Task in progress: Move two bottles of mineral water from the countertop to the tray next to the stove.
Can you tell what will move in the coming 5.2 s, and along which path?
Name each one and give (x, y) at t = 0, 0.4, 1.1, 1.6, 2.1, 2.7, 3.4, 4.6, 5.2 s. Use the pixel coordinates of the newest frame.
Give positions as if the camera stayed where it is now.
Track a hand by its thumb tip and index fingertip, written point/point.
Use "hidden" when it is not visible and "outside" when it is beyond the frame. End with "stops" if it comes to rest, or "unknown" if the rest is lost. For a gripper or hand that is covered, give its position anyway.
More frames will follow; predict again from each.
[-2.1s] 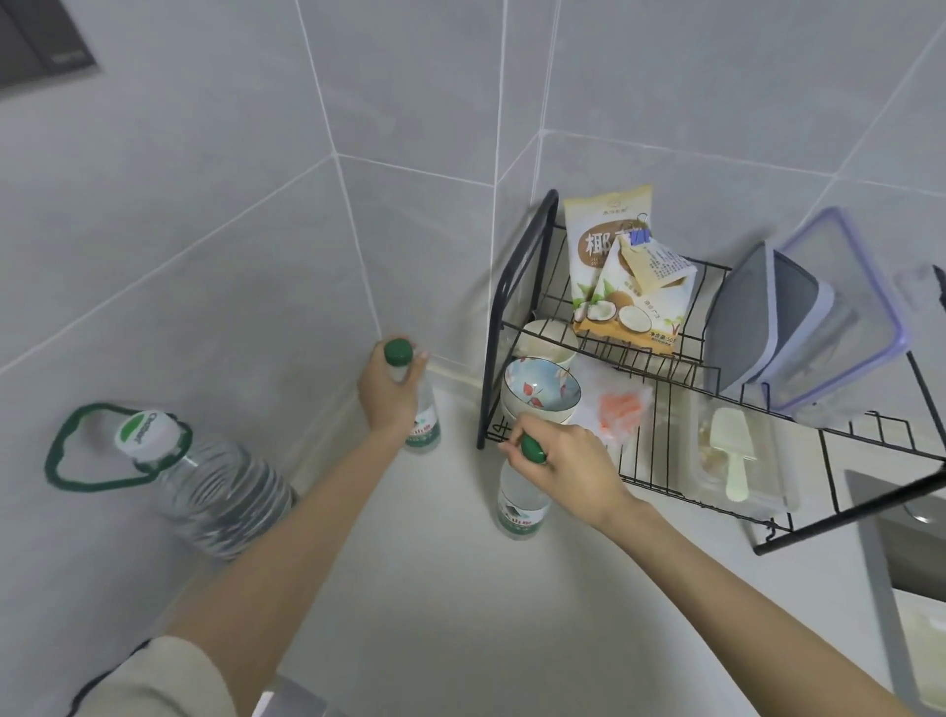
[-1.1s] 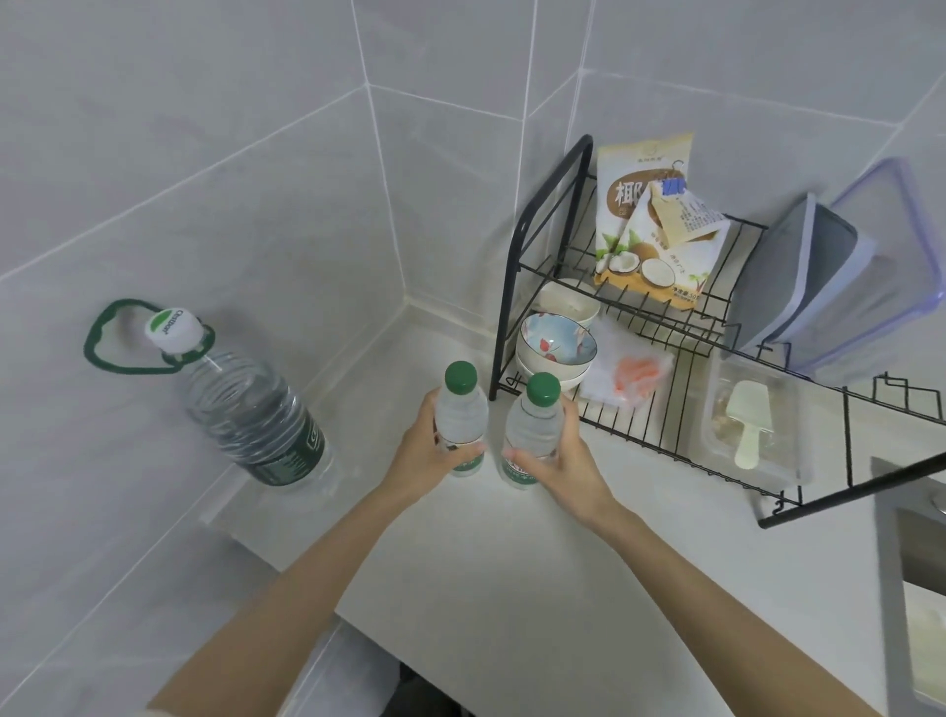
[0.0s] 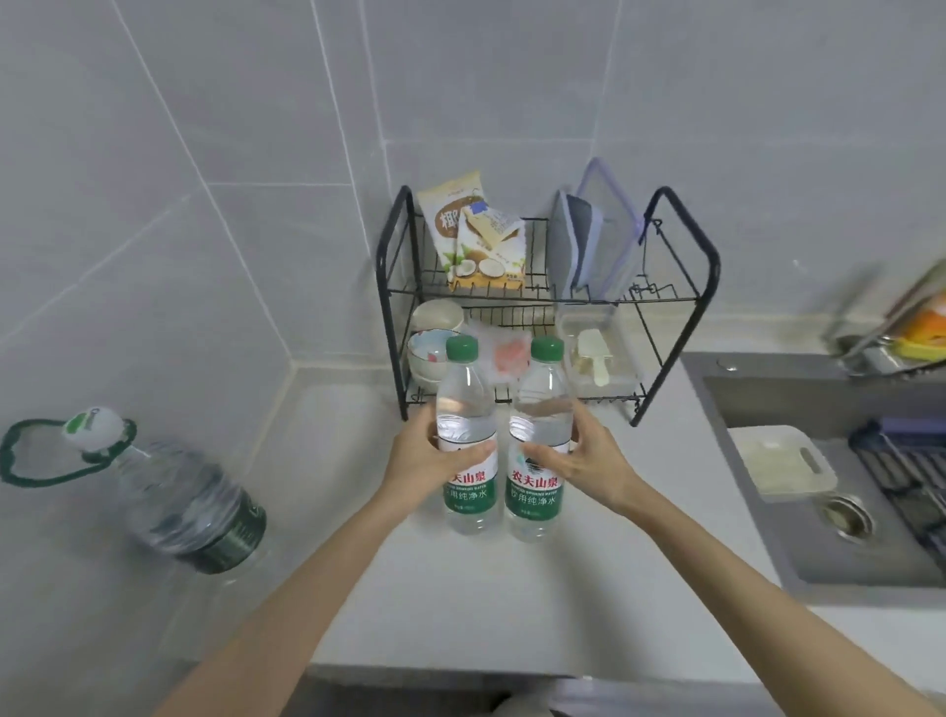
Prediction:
small green-capped water bottle: (467, 435) (672, 494) outside hidden hidden hidden hidden hidden hidden
small green-capped water bottle: (540, 438) (787, 554) outside hidden hidden hidden hidden hidden hidden
left hand: (490, 454)/(469, 415) (691, 516)/(676, 458) outside unknown
right hand: (523, 448)/(534, 413) (760, 536)/(783, 498) outside unknown

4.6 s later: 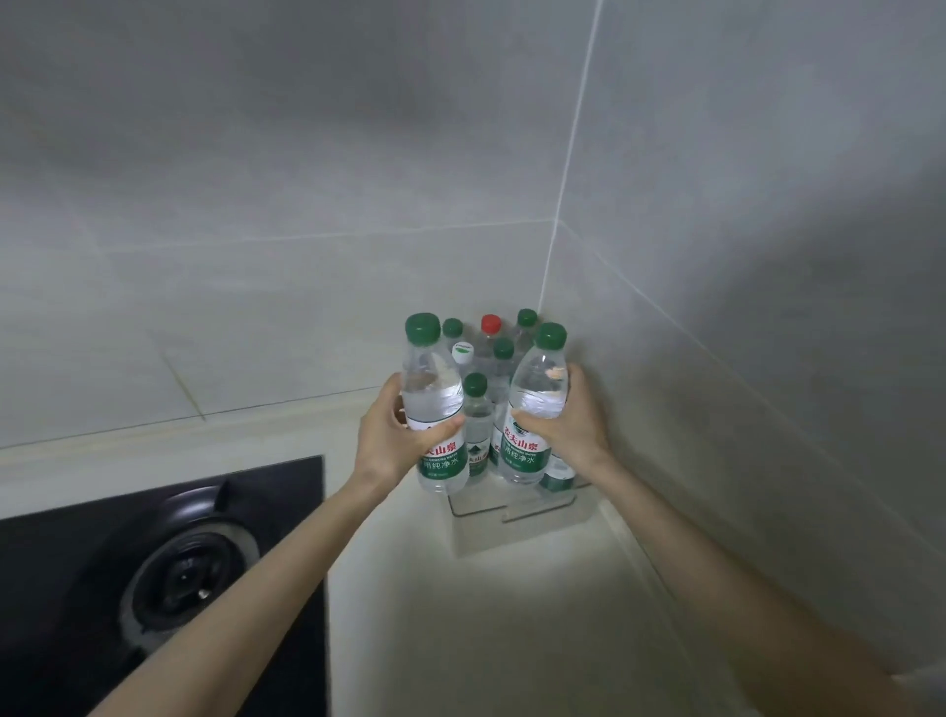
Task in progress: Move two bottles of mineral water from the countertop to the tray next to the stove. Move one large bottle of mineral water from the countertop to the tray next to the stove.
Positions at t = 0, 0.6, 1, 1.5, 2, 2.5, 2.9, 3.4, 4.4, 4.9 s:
small green-capped water bottle: (435, 407) (464, 415) (452, 414) (451, 415) (453, 416) (491, 420) (483, 451) (486, 462) (477, 497) hidden
small green-capped water bottle: (534, 407) (515, 458) (518, 456) (528, 455) (526, 462) (526, 462) (526, 462) (526, 462) (526, 462) hidden
left hand: (462, 422)/(430, 385) (489, 447)/(458, 387) (477, 444)/(449, 388) (476, 445)/(446, 387) (479, 445)/(447, 388) (453, 491)/(442, 442) (474, 501)/(449, 444) (467, 498)/(449, 446) (151, 700)/(135, 641) unknown
right hand: (510, 420)/(544, 376) (503, 480)/(514, 424) (508, 432)/(513, 406) (524, 428)/(520, 404) (472, 363)/(459, 332) (479, 373)/(479, 342) (472, 428)/(472, 404) (478, 444)/(478, 410) (234, 620)/(197, 579) unknown

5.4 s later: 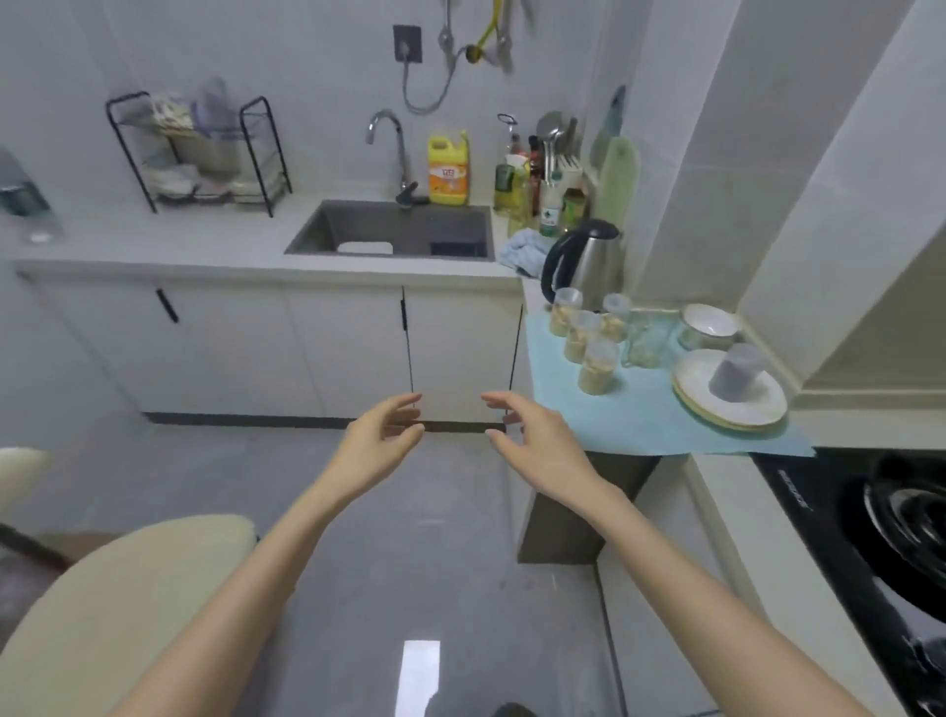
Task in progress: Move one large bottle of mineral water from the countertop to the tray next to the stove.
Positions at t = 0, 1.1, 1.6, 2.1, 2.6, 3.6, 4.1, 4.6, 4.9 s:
large water bottle with white cap and green handle: (18, 195) (18, 195) (18, 195) (18, 195) (36, 196) (49, 198) (95, 192) (157, 189) (186, 192)
left hand: (421, 426)/(423, 395) (130, 225)/(120, 216) (36, 179)/(25, 168) outside outside outside (62, 191)/(49, 180) (121, 188)/(119, 167) (139, 197)/(147, 176)
right hand: (489, 428)/(481, 392) (198, 215)/(186, 202) (106, 168)/(94, 157) (53, 156)/(44, 145) (26, 172)/(23, 155) outside/(14, 148) (48, 134)/(63, 138) (115, 131)/(144, 134) (139, 134)/(172, 139)

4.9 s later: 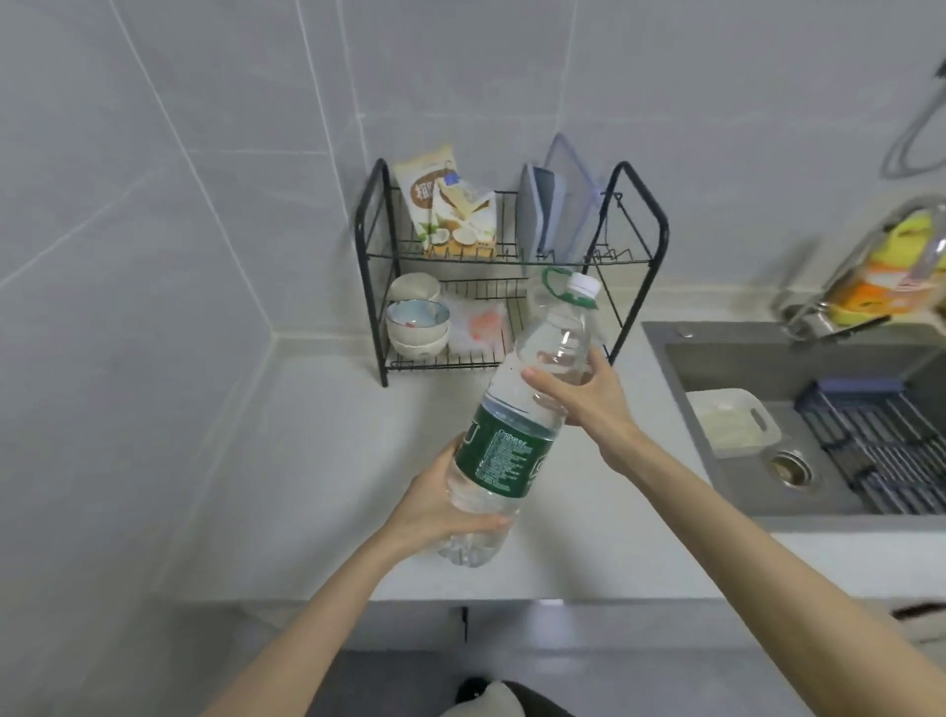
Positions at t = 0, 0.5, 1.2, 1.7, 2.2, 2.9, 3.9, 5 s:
large water bottle with white cap and green handle: (517, 421) (718, 506) outside hidden hidden hidden hidden hidden
left hand: (511, 524)/(491, 438) (660, 631)/(671, 503) outside unknown
right hand: (524, 373)/(550, 342) (780, 473)/(828, 437) outside unknown

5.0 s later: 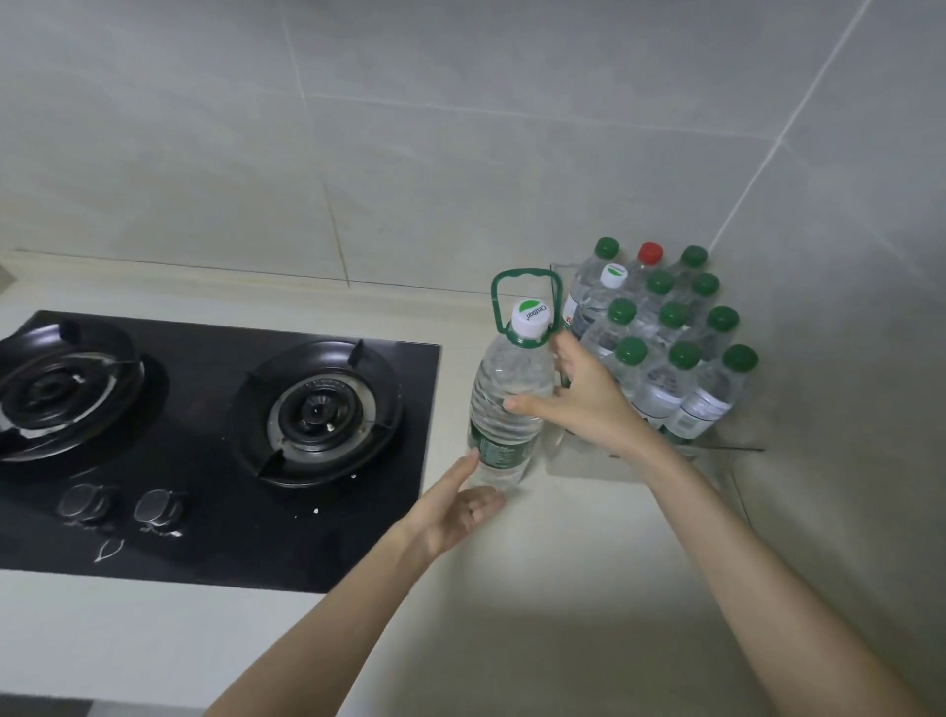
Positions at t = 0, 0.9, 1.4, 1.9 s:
large water bottle with white cap and green handle: (511, 399) (527, 288) (526, 258) (526, 259)
left hand: (483, 453)/(494, 466) (497, 344)/(511, 350) (496, 312)/(516, 317) (483, 295)/(489, 293)
right hand: (501, 404)/(520, 341) (510, 274)/(539, 251) (511, 241)/(536, 216) (548, 261)/(558, 238)

